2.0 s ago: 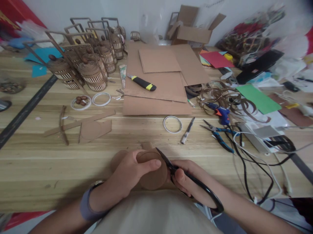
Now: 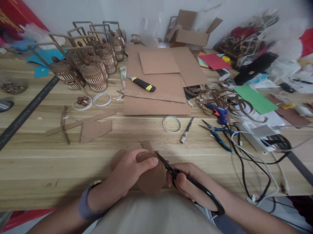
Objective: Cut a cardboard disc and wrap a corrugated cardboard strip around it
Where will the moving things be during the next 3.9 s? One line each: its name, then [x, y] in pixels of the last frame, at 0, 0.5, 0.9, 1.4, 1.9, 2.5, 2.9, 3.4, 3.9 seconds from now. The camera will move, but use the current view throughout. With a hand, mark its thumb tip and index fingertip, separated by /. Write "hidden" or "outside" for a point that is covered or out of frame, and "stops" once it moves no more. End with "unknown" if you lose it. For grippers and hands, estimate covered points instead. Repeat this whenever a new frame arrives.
right hand: [180, 177]/[177, 189] [179, 174]/[175, 190] [179, 175]/[176, 190] [178, 175]/[175, 193] [174, 174]/[173, 182] [173, 178]/[171, 185] [175, 177]/[173, 185] [173, 175]/[175, 187] [173, 176]/[176, 189]

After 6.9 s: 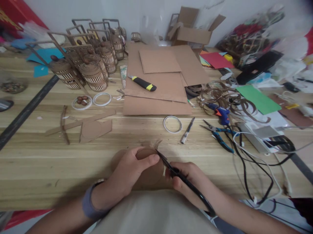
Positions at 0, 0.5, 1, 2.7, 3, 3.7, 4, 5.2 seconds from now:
brown cardboard disc: [148, 168] [148, 169] [148, 171] hidden [148, 177] [148, 172] [147, 170] [149, 174]
right hand: [171, 180]/[171, 185] [173, 177]/[173, 186] [174, 180]/[175, 190] [173, 184]/[176, 193] [175, 187]/[176, 193] [174, 183]/[175, 190] [167, 182]/[173, 187] [173, 184]/[176, 192]

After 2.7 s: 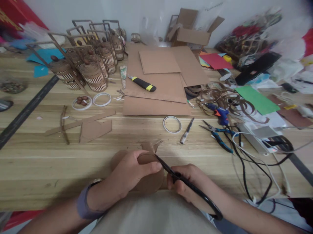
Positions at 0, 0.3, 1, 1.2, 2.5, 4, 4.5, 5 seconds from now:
brown cardboard disc: hidden [148, 177] [148, 172] [147, 170] [148, 174] [148, 176] hidden hidden
right hand: [173, 184]/[175, 193] [175, 187]/[176, 193] [173, 182]/[174, 190] [166, 182]/[172, 187] [173, 183]/[176, 192] [175, 186]/[176, 195] [174, 185]/[178, 193] [172, 186]/[175, 192]

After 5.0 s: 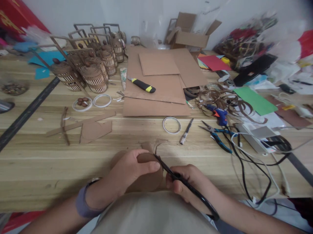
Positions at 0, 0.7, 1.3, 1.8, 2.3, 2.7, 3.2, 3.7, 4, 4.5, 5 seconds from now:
brown cardboard disc: hidden [148, 172] [148, 174] [150, 176] [150, 177] [149, 172] [148, 174] [148, 175] [149, 177] [149, 179] hidden
right hand: [171, 184]/[175, 192] [171, 179]/[173, 188] [171, 184]/[176, 193] [167, 190]/[176, 188] [172, 189]/[175, 191] [172, 182]/[175, 187] [174, 183]/[174, 190] [176, 187]/[177, 193] [176, 186]/[178, 194] [177, 191]/[179, 193] [161, 183]/[171, 184]

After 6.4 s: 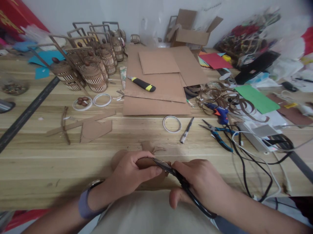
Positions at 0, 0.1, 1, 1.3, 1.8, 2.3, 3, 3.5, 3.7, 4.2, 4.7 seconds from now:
black scissors: [179, 176] [178, 175] [182, 169] [180, 172] [179, 174] [181, 179] [181, 182] [184, 176] [185, 160] [181, 159] [177, 153]
brown cardboard disc: [150, 172] [150, 172] [152, 171] [153, 172] [152, 172] [151, 174] [152, 176] [150, 170] [148, 164] [156, 169] [128, 140]
thin curled cardboard offcut: hidden hidden [168, 169] hidden hidden hidden hidden [171, 175] [172, 171] [166, 171] [160, 170]
left hand: [163, 169]/[161, 170] [163, 169]/[161, 169] [161, 164]/[157, 161] [164, 171]/[165, 170] [164, 174]/[160, 178] [166, 175]/[162, 182] [168, 177]/[160, 185] [160, 169]/[158, 170] [151, 155]/[145, 156] [156, 161]/[149, 159] [126, 137]/[126, 135]
right hand: [162, 198]/[177, 180] [161, 199]/[177, 179] [166, 186]/[173, 173] [165, 200]/[178, 178] [166, 209]/[180, 183] [166, 212]/[181, 185] [167, 202]/[183, 186] [168, 190]/[183, 179] [169, 172]/[177, 167] [165, 164]/[171, 167] [166, 153]/[168, 159]

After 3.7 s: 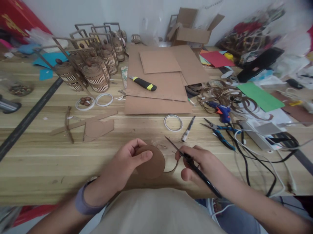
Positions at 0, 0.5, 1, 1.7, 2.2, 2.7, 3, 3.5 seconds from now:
black scissors: [187, 158] [183, 157] [179, 151] [174, 147] [167, 142] [171, 140] [171, 138] [155, 126]
brown cardboard disc: [150, 162] [158, 167] [130, 138] [128, 156] hidden hidden hidden hidden
thin curled cardboard offcut: [174, 168] [168, 168] [162, 168] stops
left hand: [153, 152]/[147, 154] [158, 159]/[151, 157] [128, 135]/[127, 134] [126, 163]/[130, 147] [119, 106]/[118, 102] [114, 113]/[117, 100] [122, 154]/[130, 144] [123, 154]/[131, 143]
right hand: [171, 169]/[178, 165] [167, 162]/[172, 165] [168, 151]/[170, 157] [165, 149]/[169, 144] [160, 144]/[161, 135] [164, 144]/[163, 133] [165, 143]/[165, 131] [154, 133]/[152, 122]

